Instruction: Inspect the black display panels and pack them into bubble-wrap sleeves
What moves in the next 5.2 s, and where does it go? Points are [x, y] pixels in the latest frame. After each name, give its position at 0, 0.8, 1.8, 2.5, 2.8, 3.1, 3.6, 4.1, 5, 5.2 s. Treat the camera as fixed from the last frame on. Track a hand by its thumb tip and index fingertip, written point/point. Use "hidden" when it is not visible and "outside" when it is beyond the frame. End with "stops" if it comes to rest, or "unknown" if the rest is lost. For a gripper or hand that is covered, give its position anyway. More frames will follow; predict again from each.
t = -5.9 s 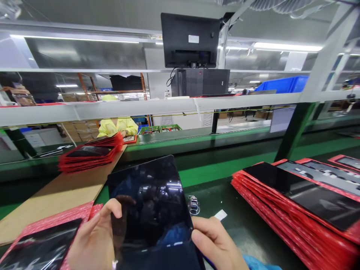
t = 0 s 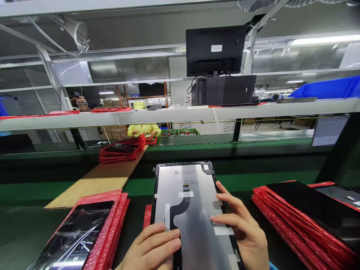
black display panel with clear film: hidden [175, 253] [163, 265] [110, 266] [50, 262] [57, 258] [60, 255] stops
red bubble-wrap sleeve: [148, 218] [148, 218] [171, 253] [125, 264] [59, 265] [65, 261] stops
black display panel with clear film: hidden hidden hidden [180, 251] [171, 256] [171, 259] [175, 254] [186, 235] [172, 246] [181, 213]
left hand: [163, 265]/[177, 252] [155, 233]/[156, 236] [148, 239]/[149, 237] [113, 231]/[114, 219] [56, 233]/[58, 238] [57, 232]/[52, 240] outside/[143, 269] outside [156, 202]/[162, 197] [156, 197]/[161, 186]
right hand: [212, 229]/[213, 225] [221, 222]/[203, 206] [204, 262]/[184, 249] [201, 248]/[194, 240] [192, 260]/outside [193, 268]/[205, 266] [191, 249]/[187, 224] unknown

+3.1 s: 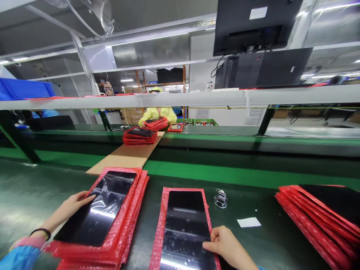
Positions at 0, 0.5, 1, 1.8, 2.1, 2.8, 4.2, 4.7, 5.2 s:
black display panel with clear film: [100, 208] [107, 203] stops
black display panel with clear film: [186, 231] [191, 228] [205, 214] [191, 220] [202, 194] [220, 179] [178, 183] [177, 184] [185, 194]
left hand: [98, 190]/[95, 196] [152, 246]/[163, 232] [167, 265]/[187, 267] [177, 181]/[181, 178] [178, 176]/[182, 167] [179, 169]/[178, 171] unknown
right hand: [206, 244]/[218, 245] [207, 228]/[202, 207] unknown

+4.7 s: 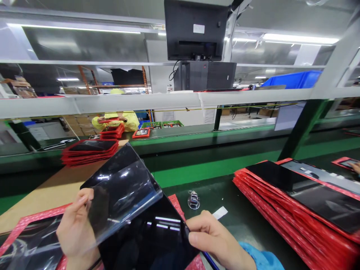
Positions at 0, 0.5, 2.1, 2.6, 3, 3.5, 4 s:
black display panel with clear film: [135, 214] [150, 220] [179, 231] [187, 225] [188, 225] [185, 234] [190, 240]
right hand: [184, 238]/[206, 249] [173, 247]/[173, 239] [219, 221]/[216, 235] [211, 188]/[214, 202] [204, 186]/[210, 196] [207, 184]/[209, 184] [203, 184]/[209, 182]

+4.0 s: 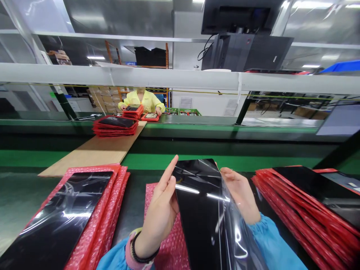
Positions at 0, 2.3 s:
black display panel with clear film: [209, 221] [172, 223]
left hand: [176, 174]/[174, 159] [157, 192]/[155, 187]
right hand: [226, 174]/[233, 174] [207, 178]/[205, 176]

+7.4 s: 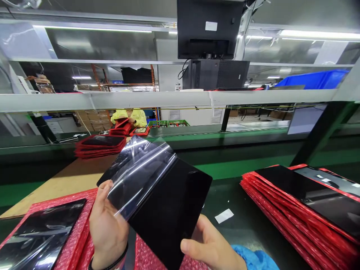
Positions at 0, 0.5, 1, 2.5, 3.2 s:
black display panel with clear film: [157, 199] [152, 210] [156, 213] [159, 216] [164, 217]
left hand: [109, 184]/[112, 183] [104, 185]/[106, 183] [114, 192]/[117, 200] [123, 209]/[123, 218] [130, 212]/[130, 221]
right hand: [183, 247]/[170, 209] [200, 226]/[203, 250] [191, 219]/[201, 241] [180, 225]/[189, 211] [182, 227]/[182, 212]

